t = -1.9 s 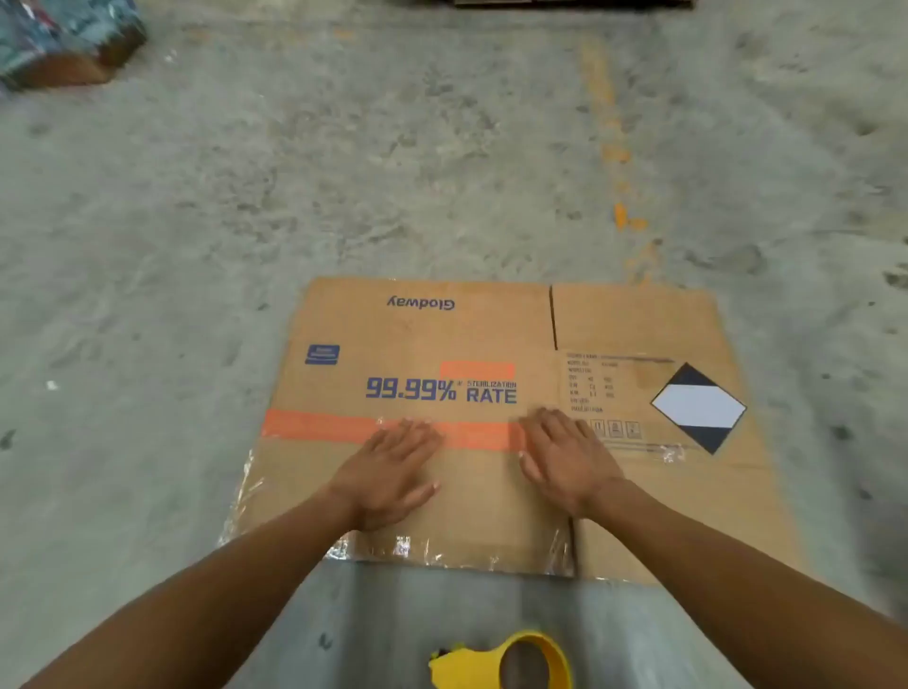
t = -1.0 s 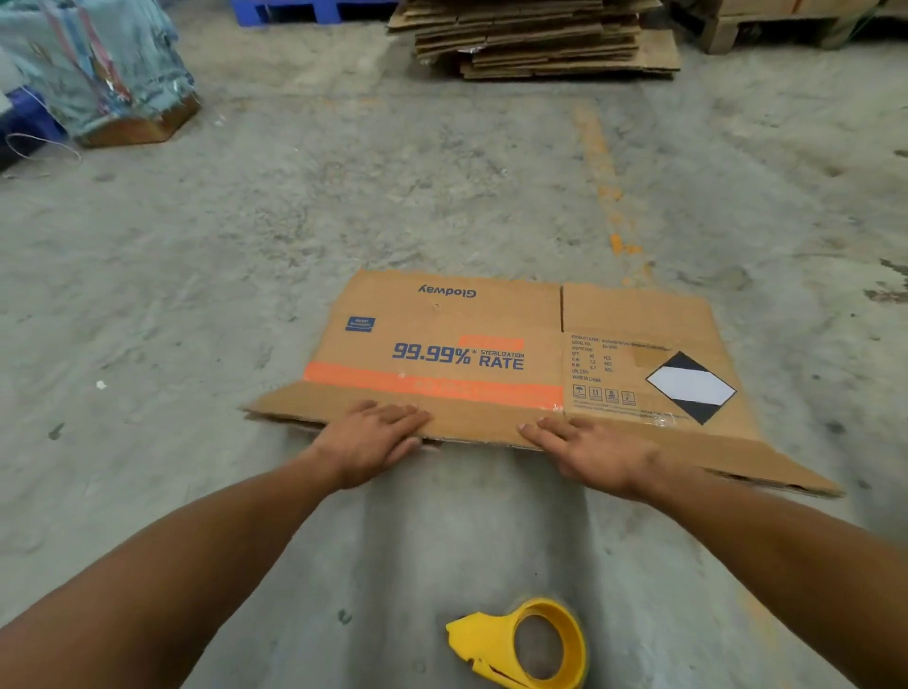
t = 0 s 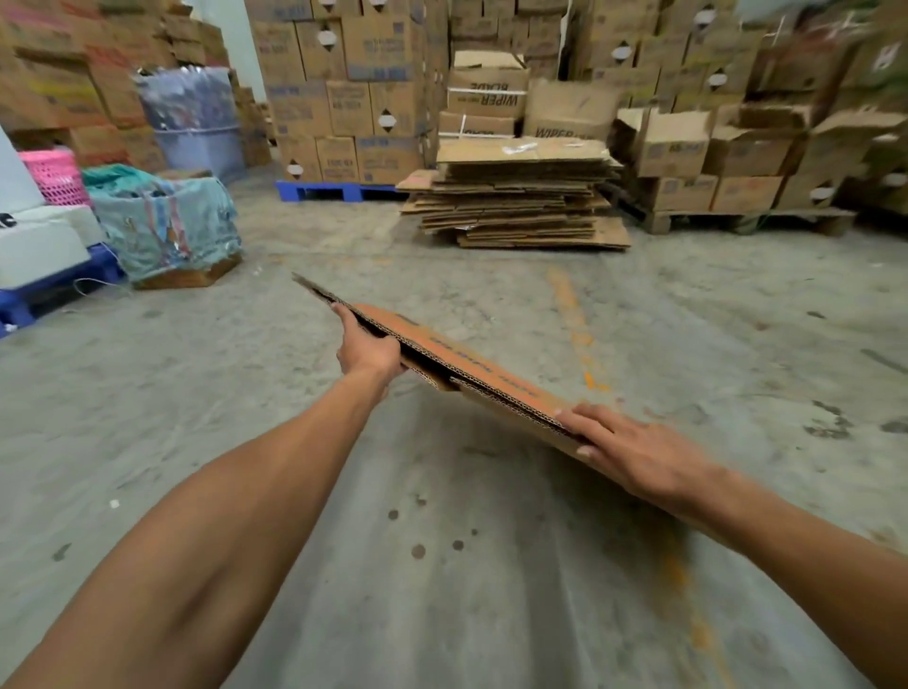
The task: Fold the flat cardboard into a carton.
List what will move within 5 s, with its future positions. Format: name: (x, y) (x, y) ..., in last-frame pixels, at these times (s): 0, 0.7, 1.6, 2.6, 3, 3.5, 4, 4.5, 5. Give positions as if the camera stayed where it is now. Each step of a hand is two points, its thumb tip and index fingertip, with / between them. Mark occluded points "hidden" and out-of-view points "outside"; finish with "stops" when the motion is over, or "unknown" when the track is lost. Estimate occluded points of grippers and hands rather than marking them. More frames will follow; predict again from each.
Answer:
brown cardboard carton with orange stripe: (475, 386) (564, 356) (500, 420) (493, 443) (491, 436) (468, 441) (460, 441) (473, 452) (460, 458)
left hand: (386, 345)/(333, 300) (355, 249)/(348, 194) (345, 285)/(321, 267) (333, 288)/(317, 285) (367, 300)/(347, 279) (421, 374)/(398, 388) (404, 455)/(397, 407) (395, 451)/(399, 407) (400, 457)/(400, 409)
right hand: (585, 447)/(552, 409) (693, 284)/(666, 240) (622, 301)/(649, 267) (643, 345)/(673, 293) (598, 309)/(615, 279) (540, 330)/(566, 346) (506, 462)/(545, 438) (518, 334)/(533, 339) (512, 314)/(537, 315)

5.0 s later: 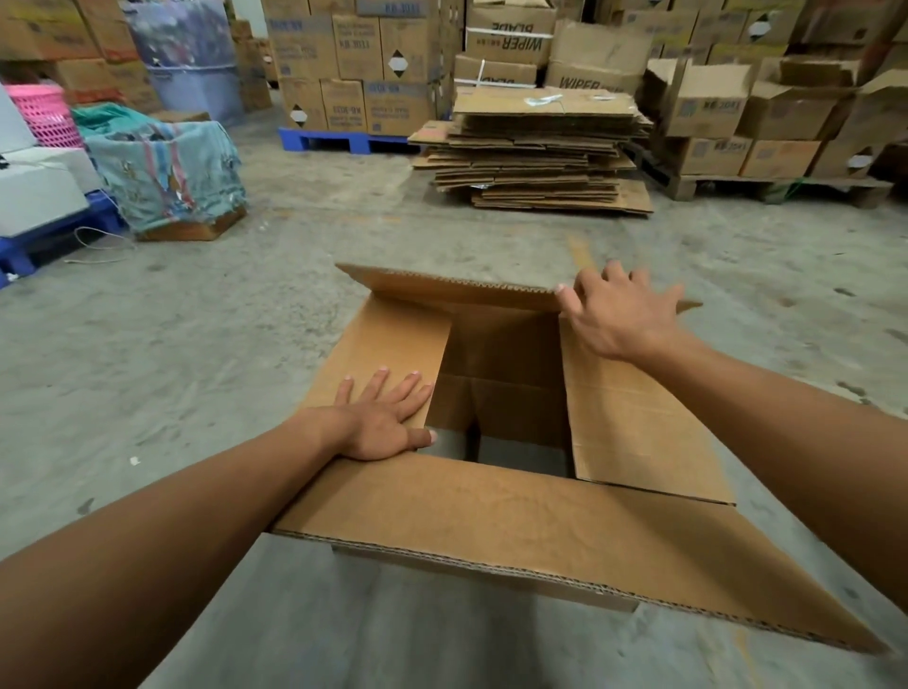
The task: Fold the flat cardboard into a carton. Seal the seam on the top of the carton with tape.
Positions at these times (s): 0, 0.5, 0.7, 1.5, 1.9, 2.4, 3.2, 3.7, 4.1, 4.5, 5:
brown cardboard carton with orange stripe: (497, 433) (497, 450) (502, 452) (504, 441) (537, 451) (562, 447) (586, 447) (586, 448) (589, 441) (569, 464) (572, 453)
yellow tape dispenser: hidden outside outside outside outside outside outside outside outside (591, 377) (643, 364)
left hand: (436, 430)/(432, 380) (472, 462)/(469, 454) (443, 466)/(492, 423) (406, 354)/(391, 330) (438, 371)/(417, 341) (470, 372)/(445, 345) (482, 380)/(461, 346) (482, 378)/(460, 353) (481, 378)/(461, 351) (477, 375)/(468, 353) (515, 308)/(509, 336)
right hand: (560, 285)/(582, 286) (548, 381)/(566, 376) (540, 358)/(572, 360) (615, 377)/(632, 360) (661, 377)/(673, 360) (668, 388)/(671, 377) outside outside outside/(462, 646) (592, 331)/(543, 304) (653, 309)/(594, 294)

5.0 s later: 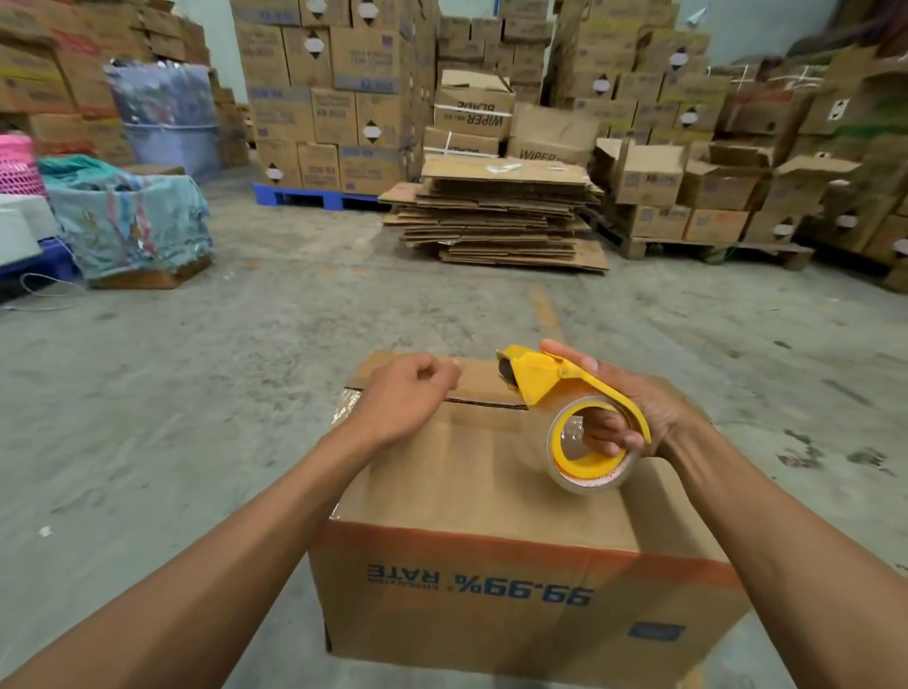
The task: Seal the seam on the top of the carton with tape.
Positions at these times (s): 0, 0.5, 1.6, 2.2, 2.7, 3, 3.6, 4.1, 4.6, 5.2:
brown cardboard carton with orange stripe: (518, 511) (518, 511) (518, 511) (518, 511) (518, 511) (518, 511) (518, 511) (518, 511) (518, 511) (539, 510)
yellow tape dispenser: (579, 415) (608, 406) (617, 437) (527, 393) (502, 361) (492, 383) (468, 383) (461, 386) (465, 387) (477, 392)
left hand: (462, 359)/(457, 387) (534, 363)/(543, 401) (520, 431)/(527, 434) (387, 347)/(390, 353) (367, 353)/(372, 360) (364, 375)/(364, 390) (343, 389)/(347, 403) (344, 401)/(343, 419) (344, 412)/(330, 426) (400, 418)/(401, 379)
right hand: (587, 360)/(536, 346) (625, 351)/(565, 334) (619, 385)/(558, 370) (520, 375)/(476, 349) (481, 349)/(454, 333) (466, 382)/(445, 368) (436, 386)/(416, 372) (433, 387)/(413, 376) (436, 387)/(417, 377) (444, 391)/(419, 379)

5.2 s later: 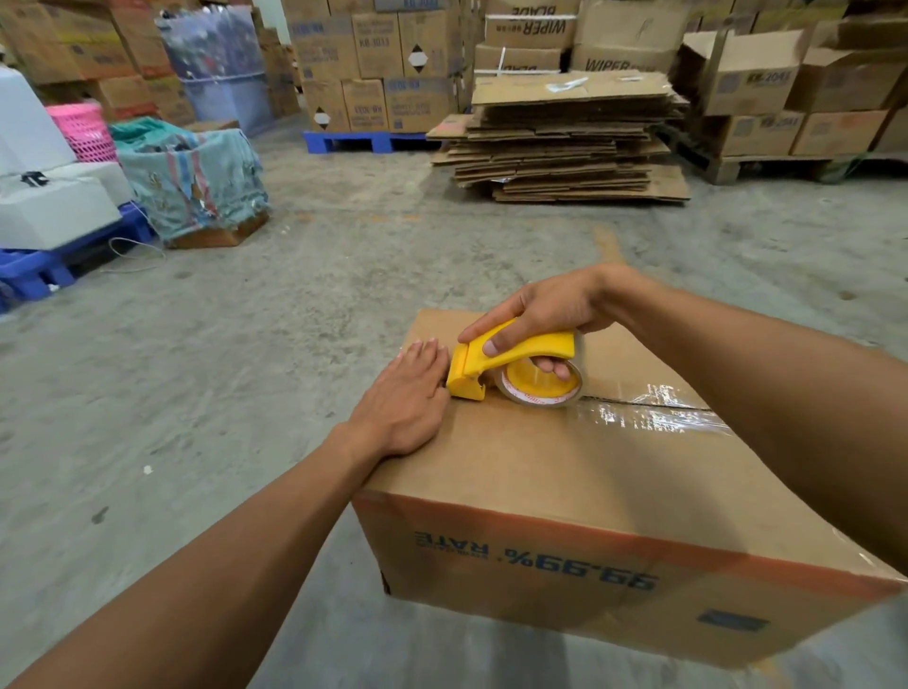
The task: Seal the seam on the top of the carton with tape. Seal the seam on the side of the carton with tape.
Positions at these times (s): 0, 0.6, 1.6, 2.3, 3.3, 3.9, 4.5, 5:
brown cardboard carton with orange stripe: (596, 483) (597, 487) (568, 474) (542, 471) (533, 459) (521, 452) (515, 454) (520, 459)
yellow tape dispenser: (522, 362) (628, 379) (789, 391) (788, 394) outside outside outside outside
left hand: (443, 381)/(444, 339) (458, 392)/(455, 344) (552, 409)/(551, 360) (679, 427)/(668, 366) (859, 465)/(775, 383) (864, 477)/(777, 386) (880, 472)/(855, 430) (890, 461)/(841, 465)
right hand: (489, 356)/(461, 341) (591, 373)/(554, 358) (758, 395)/(697, 368) (757, 396)/(698, 373) (897, 408)/(816, 383) outside/(850, 404) outside/(887, 509) outside/(906, 410)

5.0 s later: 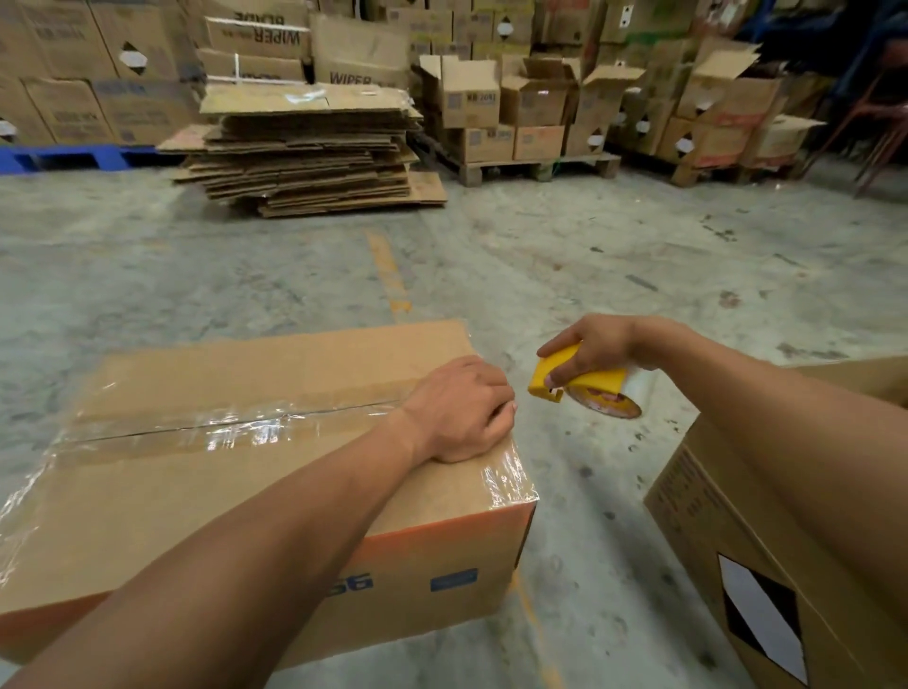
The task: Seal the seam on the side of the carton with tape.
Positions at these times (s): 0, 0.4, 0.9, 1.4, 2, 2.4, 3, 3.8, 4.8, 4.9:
brown cardboard carton with orange stripe: (284, 490) (300, 483) (317, 481) stops
yellow tape dispenser: (586, 381) (576, 349) (536, 356) (576, 362) (585, 369) (581, 393) (556, 430) (488, 374) (482, 379) (482, 380)
left hand: (511, 401)/(495, 413) (510, 404)/(505, 411) (445, 286)/(457, 338) (512, 280)/(506, 330) (508, 349)/(510, 350) (498, 388)/(510, 398) (376, 367)/(373, 370) (460, 303)/(460, 312) (445, 302)/(452, 314) (449, 316)/(442, 336)
right hand: (544, 384)/(536, 355) (546, 311)/(548, 291) (557, 303)/(510, 281) (584, 300)/(542, 325) (589, 315)/(538, 324) (587, 343)/(532, 321) (555, 397)/(514, 360) (457, 329)/(475, 301) (451, 332)/(468, 305) (451, 333)/(469, 307)

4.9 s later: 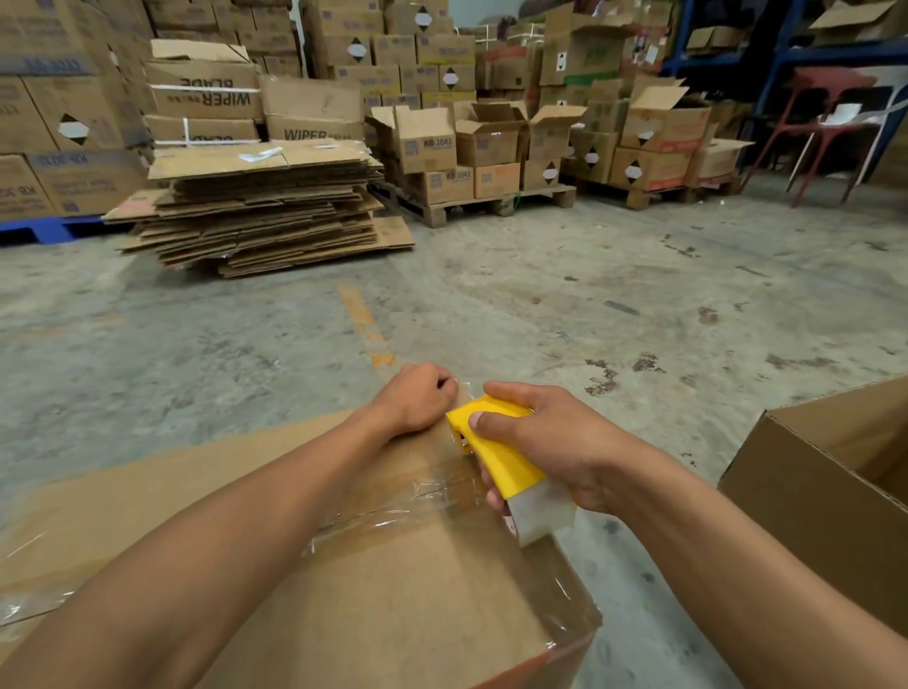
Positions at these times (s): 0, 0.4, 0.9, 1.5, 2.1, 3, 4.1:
brown cardboard carton with orange stripe: (319, 568) (322, 567) (310, 574) (329, 558) (316, 561) (284, 569) (276, 575)
yellow tape dispenser: (511, 466) (517, 470) (540, 508) (556, 552) (594, 600) outside outside
left hand: (450, 381)/(444, 403) (461, 390)/(482, 375) (455, 406)/(480, 387) (483, 463)/(524, 443) (489, 458)/(519, 434) (555, 554)/(584, 516) (583, 599)/(602, 567)
right hand: (469, 416)/(481, 377) (479, 417)/(476, 387) (500, 457)/(500, 416) (511, 487)/(511, 512) (547, 534)/(554, 517) outside/(636, 640) outside

